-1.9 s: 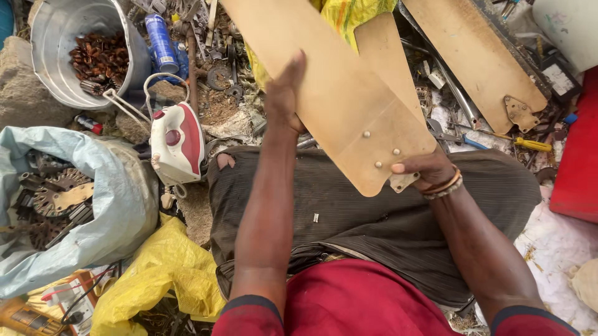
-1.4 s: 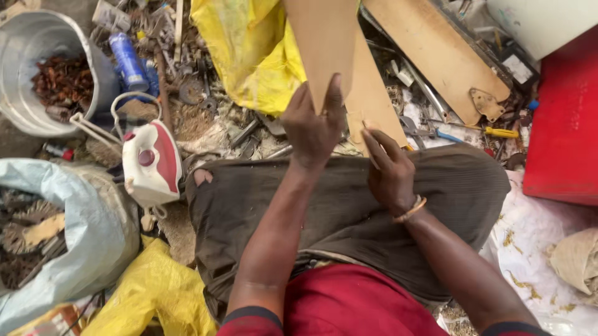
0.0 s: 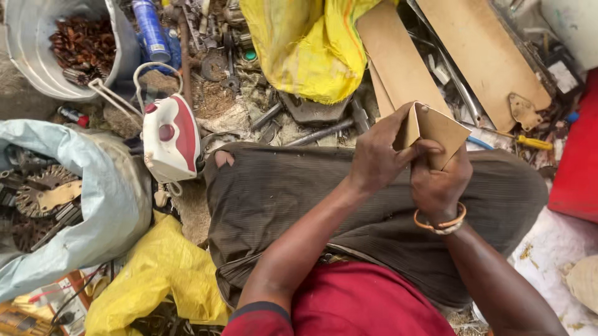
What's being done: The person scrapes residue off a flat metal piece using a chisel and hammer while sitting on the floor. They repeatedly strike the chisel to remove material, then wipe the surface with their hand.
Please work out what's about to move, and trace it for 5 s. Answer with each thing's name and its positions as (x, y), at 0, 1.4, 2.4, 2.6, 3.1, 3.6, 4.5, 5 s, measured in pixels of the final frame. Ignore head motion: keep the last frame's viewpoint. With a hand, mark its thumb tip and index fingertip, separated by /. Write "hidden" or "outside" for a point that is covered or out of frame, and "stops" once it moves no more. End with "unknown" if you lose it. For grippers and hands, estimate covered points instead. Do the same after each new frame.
tan blade end with metal bracket: (432, 135) (396, 147) (523, 95) (514, 97) (505, 91) (471, 115) (419, 135) (417, 137)
small tan blade fragment: hidden hidden (383, 130) (387, 132) (397, 137) (350, 130) (250, 113) (250, 113)
left hand: (430, 142)/(409, 101) (363, 140)/(368, 143) (378, 126)/(370, 117) (396, 138)/(389, 107) (391, 144)/(388, 130) (290, 103)/(283, 99) (383, 95)/(390, 84) (377, 96)/(390, 84)
right hand: (422, 139)/(435, 123) (382, 168)/(382, 138) (552, 104)/(499, 83) (542, 102)/(495, 81) (515, 93)/(481, 79) (503, 95)/(469, 108) (440, 120)/(435, 133) (440, 121)/(434, 135)

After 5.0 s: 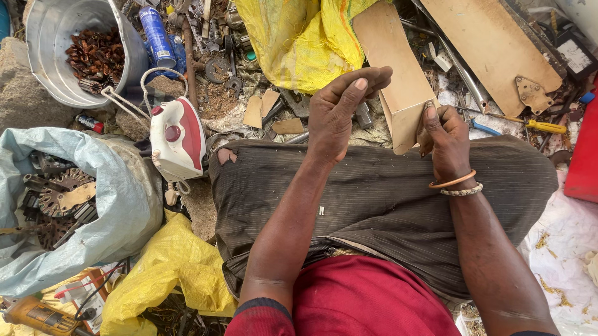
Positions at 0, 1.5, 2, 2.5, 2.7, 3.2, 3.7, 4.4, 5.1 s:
tan fan blade: (488, 47) (488, 47) (488, 47) (488, 47) (488, 47) (488, 47) (488, 47) (488, 47) (473, 29)
tan blade end with metal bracket: (411, 126) (418, 140) (421, 152) (435, 145) (441, 142) (448, 130) (355, 118) hidden hidden
small tan blade fragment: hidden hidden hidden hidden hidden (349, 117) (268, 105) stops
left hand: (362, 83)/(375, 71) (440, 80)/(439, 70) (429, 86)/(443, 82) (474, 130)/(459, 95) (426, 125)/(412, 112) (322, 124)/(324, 123) (331, 134)/(320, 120) (327, 151)/(314, 158) (318, 157)/(310, 159)
right hand: (433, 108)/(429, 124) (438, 128)/(420, 120) (437, 122)/(416, 114) (433, 120)/(422, 111) (446, 114)/(433, 106) (467, 106)/(442, 128) (326, 139)/(325, 129) (421, 87)/(422, 87) (468, 91)/(517, 45)

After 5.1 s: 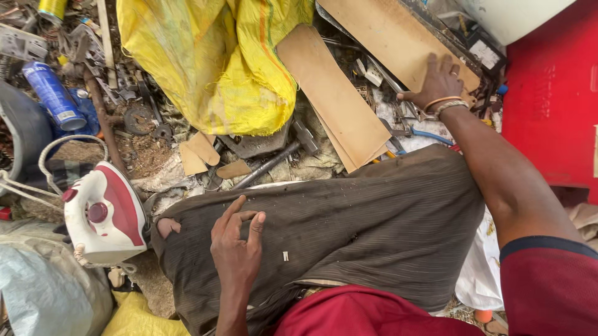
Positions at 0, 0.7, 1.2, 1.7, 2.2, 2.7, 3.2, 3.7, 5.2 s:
tan fan blade: (392, 37) (392, 42) (430, 22) (203, 115) (74, 220) (436, 167) (431, 164) (404, 103) (324, 103)
left hand: (260, 214)/(253, 216) (203, 189)/(268, 162) (272, 186)/(283, 174) (256, 166)/(265, 166) (130, 233)/(190, 206) (332, 149)/(318, 176) (330, 167)/(313, 143) (312, 167)/(306, 147) (288, 140)/(331, 139)
right hand: (400, 100)/(435, 49) (402, 89)/(430, 47) (453, 63)/(461, 52) (348, 128)/(355, 85) (311, 175)/(312, 173) (324, 181)/(318, 172) (340, 177)/(317, 168) (344, 172)/(326, 154) (339, 192)/(328, 151)

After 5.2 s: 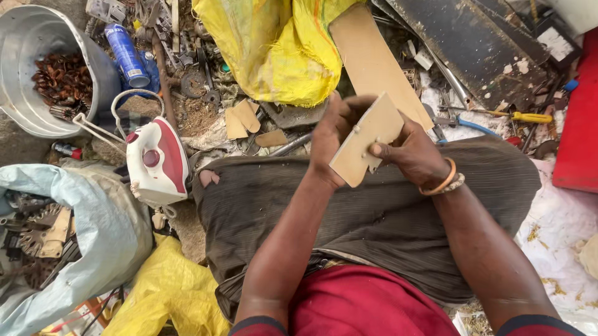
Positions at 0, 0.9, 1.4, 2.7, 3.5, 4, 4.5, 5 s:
tan blade end with metal bracket: (367, 140) (389, 130) (355, 165) (348, 140) (374, 168) (407, 136) (425, 102) (406, 135)
left hand: (329, 96)/(370, 99) (390, 131)/(361, 92) (344, 143)/(357, 136) (342, 120)/(342, 131) (383, 128)/(386, 99) (401, 136)/(412, 112) (419, 138)/(414, 113) (414, 138)/(411, 123)
right hand: (372, 148)/(365, 113) (381, 141)/(382, 143) (367, 174)/(362, 158) (362, 134)/(360, 137) (391, 131)/(369, 129) (383, 142)/(369, 147) (419, 133)/(397, 122) (414, 112)/(396, 118)

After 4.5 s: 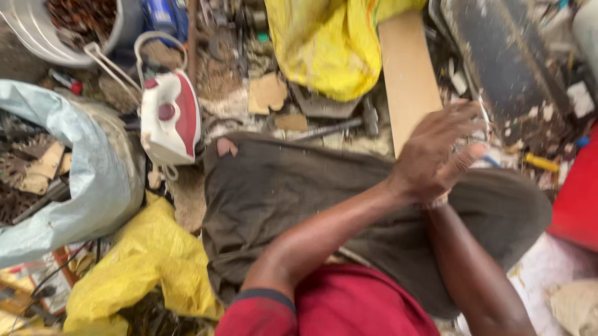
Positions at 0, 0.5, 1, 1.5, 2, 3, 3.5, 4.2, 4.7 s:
dark grey fan blade: (500, 65) (500, 65) (500, 65) (500, 65) (500, 65) (500, 65) (280, 66) (295, 44) (332, 63)
tan blade end with metal bracket: (481, 117) (450, 146) (400, 140) (143, 160) hidden hidden (44, 182) stops
gold ornamental strip: hidden hidden hidden hidden hidden hidden (388, 98) (378, 139) (385, 147)
left hand: (472, 152)/(469, 125) (464, 150)/(460, 135) (312, 93)/(304, 91) (190, 147)/(188, 127) (287, 170)/(277, 168) (386, 150)/(375, 136) (306, 117)/(306, 150) (335, 117)/(340, 132) (352, 114)/(352, 125)
right hand: (455, 147)/(435, 131) (455, 125)/(435, 126) (406, 127)/(397, 140) (303, 167)/(301, 141) (480, 114)/(485, 108) (537, 101)/(540, 93) (425, 151)/(463, 113) (377, 159)/(390, 130) (399, 159)/(402, 142)

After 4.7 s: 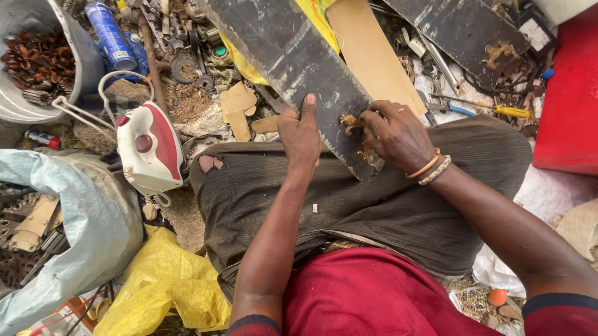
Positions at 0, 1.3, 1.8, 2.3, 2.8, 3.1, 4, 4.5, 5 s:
dark grey fan blade: (285, 56) (316, 54) (298, 62) (253, 56) (220, 64) (235, 58) (475, 111) (257, 44) (360, 49)
gold ornamental strip: (351, 122) (378, 107) hidden hidden hidden hidden hidden hidden hidden
left hand: (311, 98)/(314, 108) (327, 93)/(324, 101) (312, 97)/(313, 110) (265, 89)/(272, 82) (252, 81)/(293, 51) (297, 65)/(326, 71) (431, 144)/(431, 95) (264, 44)/(271, 66) (352, 32)/(358, 36)
right hand: (367, 131)/(366, 114) (362, 119)/(380, 96) (446, 124)/(437, 107) (397, 134)/(390, 122) (381, 122)/(371, 112) (358, 131)/(357, 121) (427, 132)/(408, 96) (388, 124)/(381, 119) (452, 102)/(459, 98)

